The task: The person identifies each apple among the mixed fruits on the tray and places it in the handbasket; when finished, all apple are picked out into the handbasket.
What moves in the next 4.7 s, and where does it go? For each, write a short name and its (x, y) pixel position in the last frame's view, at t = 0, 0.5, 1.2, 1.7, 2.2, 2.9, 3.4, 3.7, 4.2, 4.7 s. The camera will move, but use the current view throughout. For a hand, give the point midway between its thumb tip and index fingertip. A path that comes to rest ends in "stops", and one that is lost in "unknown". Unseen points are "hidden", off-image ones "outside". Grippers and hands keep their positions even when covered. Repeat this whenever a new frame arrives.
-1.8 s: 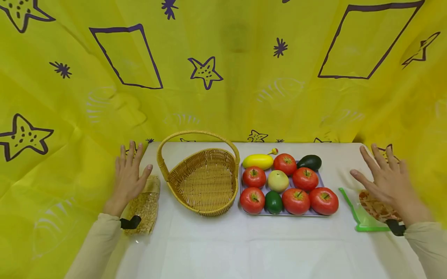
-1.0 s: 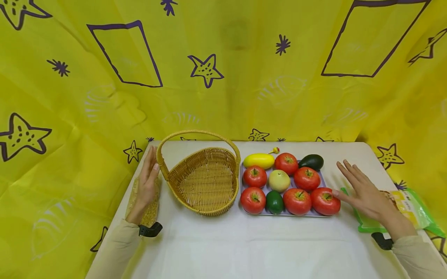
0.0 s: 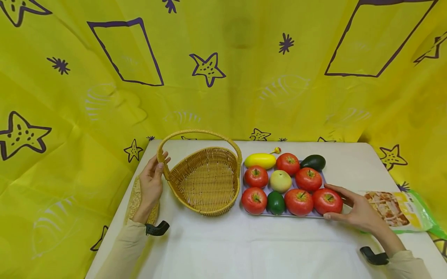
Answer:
red apple: (328, 201) (330, 203) (326, 198) (316, 188) (297, 182) (263, 183) (239, 182) (227, 182) (214, 177) (206, 169)
right hand: (329, 201) (332, 203) (332, 197) (322, 187) (304, 182) (269, 181) (243, 182) (230, 182) (215, 176) (208, 167)

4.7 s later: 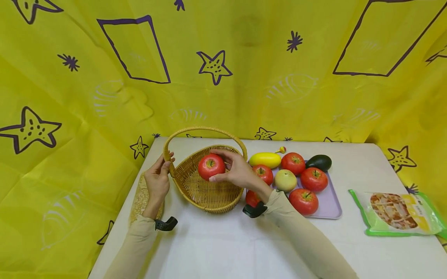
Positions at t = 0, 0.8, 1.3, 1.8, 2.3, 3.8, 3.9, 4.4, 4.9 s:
red apple: (211, 167) (202, 165) (201, 165) (201, 167) (202, 168) stops
right hand: (213, 165) (202, 165) (202, 165) (202, 168) (203, 168) (227, 179) (235, 179) (279, 183) (307, 194)

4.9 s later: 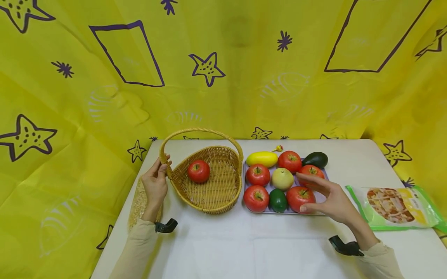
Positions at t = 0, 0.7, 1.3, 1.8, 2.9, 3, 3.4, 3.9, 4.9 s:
red apple: (300, 199) (300, 199) (301, 200) (303, 198) (281, 181) (277, 181) (264, 180) (244, 178) (216, 171)
right hand: (303, 192) (308, 202) (305, 202) (306, 198) (287, 181) (283, 181) (271, 181) (251, 179) (219, 172)

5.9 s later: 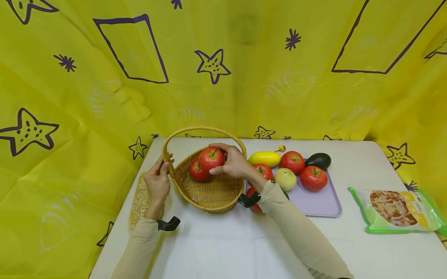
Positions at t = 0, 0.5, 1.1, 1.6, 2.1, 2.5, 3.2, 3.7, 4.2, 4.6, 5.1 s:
red apple: (212, 160) (212, 159) (216, 160) (218, 163) (218, 163) (217, 164) (221, 166) stops
red apple: (253, 199) (253, 199) (253, 199) (253, 199) (253, 199) (253, 199) (253, 199) (253, 199) (253, 199) (253, 199) (264, 201)
right hand: (211, 159) (213, 159) (219, 158) (221, 163) (220, 162) (220, 164) (216, 167) (246, 180) (259, 193) (259, 198) (260, 201)

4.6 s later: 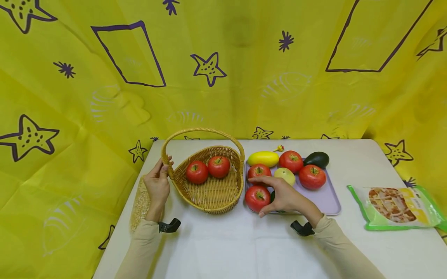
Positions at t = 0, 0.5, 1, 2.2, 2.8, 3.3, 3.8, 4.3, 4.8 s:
red apple: (257, 198) (258, 199) (258, 199) (258, 189) (247, 189) (230, 188) (212, 183) (203, 181) (199, 179)
right hand: (258, 198) (258, 200) (260, 201) (261, 191) (251, 189) (234, 188) (217, 183) (206, 181) (201, 180)

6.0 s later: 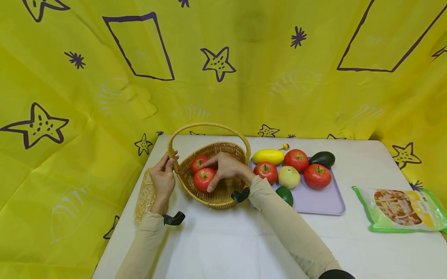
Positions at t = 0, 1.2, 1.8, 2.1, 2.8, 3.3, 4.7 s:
red apple: (205, 180) (207, 189) stops
right hand: (206, 180) (209, 189) (211, 188) (211, 187) (237, 182) (263, 171) (267, 174)

